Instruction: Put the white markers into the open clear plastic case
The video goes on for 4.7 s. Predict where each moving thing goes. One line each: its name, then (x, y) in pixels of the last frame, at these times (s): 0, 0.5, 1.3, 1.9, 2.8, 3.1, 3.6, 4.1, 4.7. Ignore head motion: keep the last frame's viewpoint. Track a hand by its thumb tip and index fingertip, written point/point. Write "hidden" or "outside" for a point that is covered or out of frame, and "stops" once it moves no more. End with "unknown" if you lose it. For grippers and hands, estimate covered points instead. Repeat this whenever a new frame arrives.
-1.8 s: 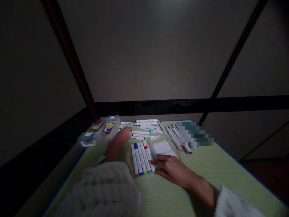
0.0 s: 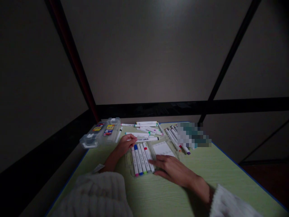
white marker with black ends: (138, 140) (145, 144) (147, 148) (149, 150) (151, 153) stops
left hand: (137, 138)/(135, 140) (139, 140)/(137, 141) (143, 139)/(138, 135) (145, 140)/(143, 136) (144, 144)/(146, 138) (144, 143)/(146, 138) (144, 143)/(145, 138) (145, 143)/(146, 138) (145, 143)/(147, 141)
right hand: (156, 173)/(148, 161) (163, 154)/(158, 146) (156, 167)/(153, 168) (156, 171)/(150, 160) (155, 173)/(149, 160) (155, 173)/(150, 161) (156, 171)/(151, 156) (156, 171)/(151, 156) (156, 172)/(152, 161)

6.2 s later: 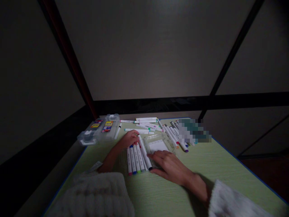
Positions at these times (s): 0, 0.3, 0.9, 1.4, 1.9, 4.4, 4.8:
white marker with black ends: (144, 152) (144, 145) (149, 137) (152, 137) (161, 137) (172, 136) (172, 135)
left hand: (138, 139)/(139, 136) (139, 135)/(138, 132) (139, 130)/(135, 128) (141, 131)/(137, 129) (144, 131)/(141, 130) (124, 142)/(125, 144) (125, 141)/(126, 143)
right hand: (151, 171)/(147, 158) (153, 165)/(146, 157) (164, 154)/(154, 149) (165, 148)/(161, 144) (169, 145)/(171, 147) (178, 141)/(183, 143) (178, 138)/(180, 140)

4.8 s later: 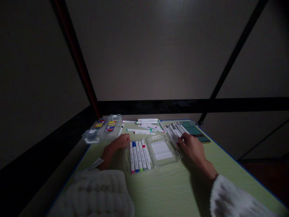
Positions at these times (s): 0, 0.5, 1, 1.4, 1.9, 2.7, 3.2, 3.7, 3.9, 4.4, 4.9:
white marker with dark green end: (162, 125) (162, 125) (161, 126) (161, 126) (162, 126) (162, 122) (154, 133) (152, 137) (152, 138) (154, 137) (161, 140)
left hand: (128, 141)/(129, 143) (128, 141)/(128, 143) (128, 142)/(128, 143) (128, 142)/(129, 143) (129, 142)/(128, 143) (128, 142)/(128, 143) (131, 133)/(131, 135) (141, 128)/(141, 127) (143, 129)/(142, 130) (144, 134)/(141, 135) (152, 151)/(153, 145)
right hand: (180, 139)/(181, 141) (167, 130)/(167, 130) (166, 130)/(167, 129) (165, 130)/(167, 130) (164, 131)/(168, 130) (166, 127)/(168, 129) (163, 143)/(164, 144) (162, 146)/(162, 146) (161, 147)/(161, 147) (166, 141)/(165, 139) (169, 137)/(170, 132)

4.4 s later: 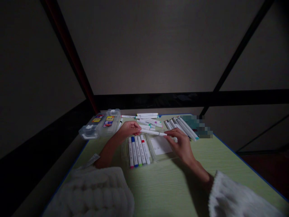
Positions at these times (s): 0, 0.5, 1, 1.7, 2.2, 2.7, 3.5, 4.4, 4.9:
white marker with dark green end: (153, 133) (161, 135) (162, 135) (160, 142) (158, 148) (151, 145) (149, 147) stops
left hand: (143, 130)/(140, 130) (150, 146)/(152, 141) (160, 153)/(157, 145) (156, 131)/(154, 131) (155, 132)/(154, 130) (147, 127)/(142, 127) (146, 131)/(144, 132) (142, 133)/(145, 135) (142, 135)/(145, 135)
right hand: (166, 136)/(164, 134) (169, 132)/(170, 127) (162, 137)/(163, 134) (159, 140)/(155, 136) (156, 144)/(155, 140) (154, 163)/(147, 153) (151, 165)/(148, 160) (149, 164)/(146, 156) (150, 165)/(146, 157)

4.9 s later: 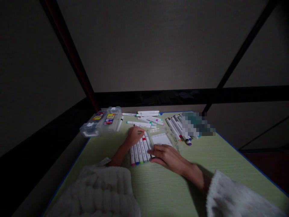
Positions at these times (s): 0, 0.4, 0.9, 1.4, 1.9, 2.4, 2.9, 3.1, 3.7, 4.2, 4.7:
right hand: (151, 162)/(147, 155) (151, 162)/(147, 154) (156, 164)/(150, 148) (157, 163)/(150, 153) (157, 163)/(150, 154) (157, 161)/(150, 153) (157, 162)/(151, 155) (157, 161)/(150, 154) (157, 162)/(150, 154) (155, 162)/(149, 155) (152, 162)/(146, 155)

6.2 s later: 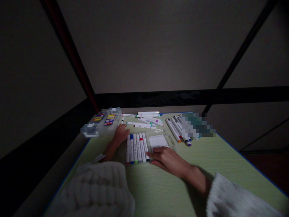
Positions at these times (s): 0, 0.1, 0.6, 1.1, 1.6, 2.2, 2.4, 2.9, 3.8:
white marker with black band: (122, 124) (122, 124) (121, 123) (126, 123) (126, 124) (140, 117) (146, 118) (148, 127) (152, 132)
left hand: (128, 129)/(127, 126) (127, 129)/(127, 126) (123, 130)/(126, 126) (123, 129)/(124, 127) (122, 128)/(125, 124) (137, 124)/(137, 120) (145, 126)/(143, 122) (153, 136)/(151, 126) (156, 139)/(156, 131)
right hand: (151, 163)/(145, 155) (151, 163)/(145, 155) (151, 163)/(145, 155) (151, 163)/(145, 155) (151, 163)/(145, 155) (151, 163)/(145, 155) (151, 163)/(146, 154) (154, 151)/(155, 152) (156, 151)/(154, 151)

